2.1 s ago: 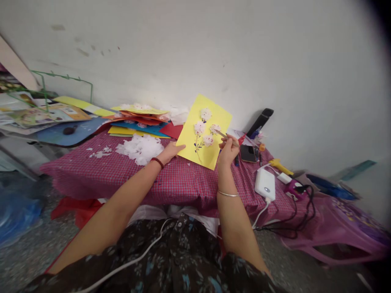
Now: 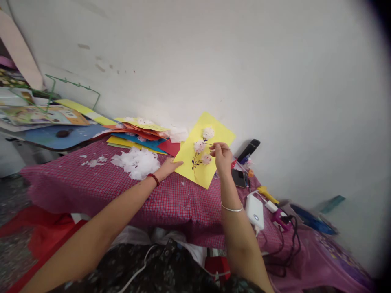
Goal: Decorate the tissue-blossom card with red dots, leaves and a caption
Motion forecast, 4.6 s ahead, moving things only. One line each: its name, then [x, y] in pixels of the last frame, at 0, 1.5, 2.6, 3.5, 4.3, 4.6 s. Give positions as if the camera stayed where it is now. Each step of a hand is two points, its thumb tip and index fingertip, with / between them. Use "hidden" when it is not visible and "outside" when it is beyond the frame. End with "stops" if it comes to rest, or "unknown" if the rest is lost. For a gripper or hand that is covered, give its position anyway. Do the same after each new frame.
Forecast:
yellow card with tissue blossoms: [203, 151] [187, 157] [176, 212] stops
thin wooden stick brush: [216, 146] [247, 170] [217, 217] [220, 221] [212, 218] [210, 218]
left hand: [187, 163]/[186, 162] [171, 178]/[172, 175] [157, 234]/[161, 234] [154, 238]/[158, 237] [154, 241]/[158, 239] [154, 242]/[159, 239]
right hand: [217, 143]/[215, 145] [250, 170]/[246, 168] [218, 210]/[213, 218] [221, 215]/[214, 222] [212, 216]/[208, 218] [208, 216]/[205, 220]

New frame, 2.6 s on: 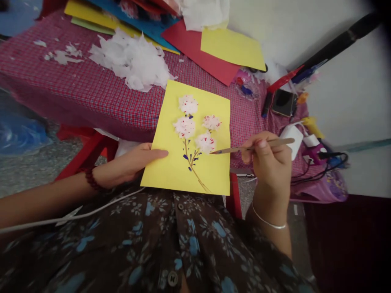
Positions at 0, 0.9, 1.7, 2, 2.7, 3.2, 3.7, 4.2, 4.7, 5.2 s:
thin wooden stick brush: [253, 147] [256, 152] [243, 147] [238, 146] [241, 145] [232, 149] [240, 145] [238, 145] [233, 146] [227, 148]
right hand: [259, 139]/[245, 147] [261, 145]/[245, 152] [245, 145]/[236, 147] [237, 145]/[230, 147] [243, 141]/[234, 145] [231, 147]/[224, 152] [241, 142]/[234, 146] [237, 142]/[230, 146] [232, 142]/[225, 147] [226, 145]/[219, 149]

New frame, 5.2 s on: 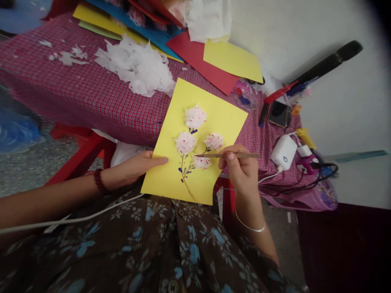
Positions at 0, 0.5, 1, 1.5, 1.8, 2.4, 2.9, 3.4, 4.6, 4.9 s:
yellow card with tissue blossoms: [194, 142] [194, 143] [194, 143] [194, 143] [194, 143] [194, 143] [193, 143] [193, 143] [189, 149] [189, 149]
thin wooden stick brush: [227, 155] [227, 155] [224, 157] [232, 153] [238, 153] [251, 155] [253, 155] [263, 152] [222, 131] [222, 130]
right hand: [227, 153]/[219, 156] [226, 152]/[219, 157] [222, 154]/[216, 159] [230, 150]/[222, 155] [238, 149]/[229, 153] [255, 151]/[246, 154] [256, 149]/[248, 153] [266, 148]/[256, 151] [226, 128]/[218, 129] [226, 126]/[218, 129]

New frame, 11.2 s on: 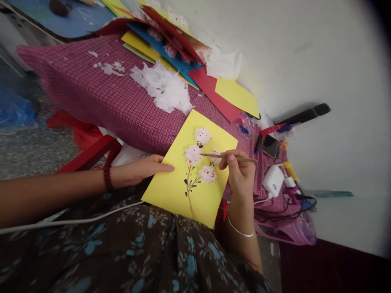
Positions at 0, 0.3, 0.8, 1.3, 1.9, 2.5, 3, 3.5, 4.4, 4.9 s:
thin wooden stick brush: [229, 157] [229, 155] [233, 156] [232, 158] [227, 159] [225, 159] [225, 159] [222, 159] [217, 160] [260, 154]
right hand: [229, 154]/[222, 157] [230, 152]/[224, 155] [235, 153]/[228, 156] [233, 153]/[226, 156] [229, 155]/[222, 158] [228, 155]/[220, 158] [227, 155]/[220, 158] [224, 157]/[217, 159] [215, 159]/[208, 160] [268, 152]/[265, 155]

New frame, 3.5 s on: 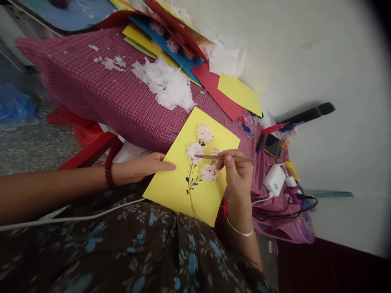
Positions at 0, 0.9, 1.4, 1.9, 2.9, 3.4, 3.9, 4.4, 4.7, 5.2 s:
yellow card with tissue blossoms: [197, 160] [198, 158] [202, 163] [199, 162] [197, 161] [195, 160] [201, 159] [199, 156] [206, 166] [205, 166]
thin wooden stick brush: [224, 158] [219, 159] [262, 153] [256, 155] [256, 155] [254, 155] [257, 154] [254, 155] [257, 155] [242, 151]
left hand: [178, 169]/[180, 172] [179, 170]/[180, 172] [177, 164]/[183, 167] [169, 147]/[182, 162] unknown
right hand: [226, 155]/[219, 158] [217, 158]/[211, 159] [271, 151]/[267, 154] [262, 152]/[259, 154] [264, 153]/[259, 156] [265, 152]/[260, 156] [264, 152]/[260, 156] [263, 152]/[259, 155] [266, 153]/[262, 156] [248, 146]/[243, 148]

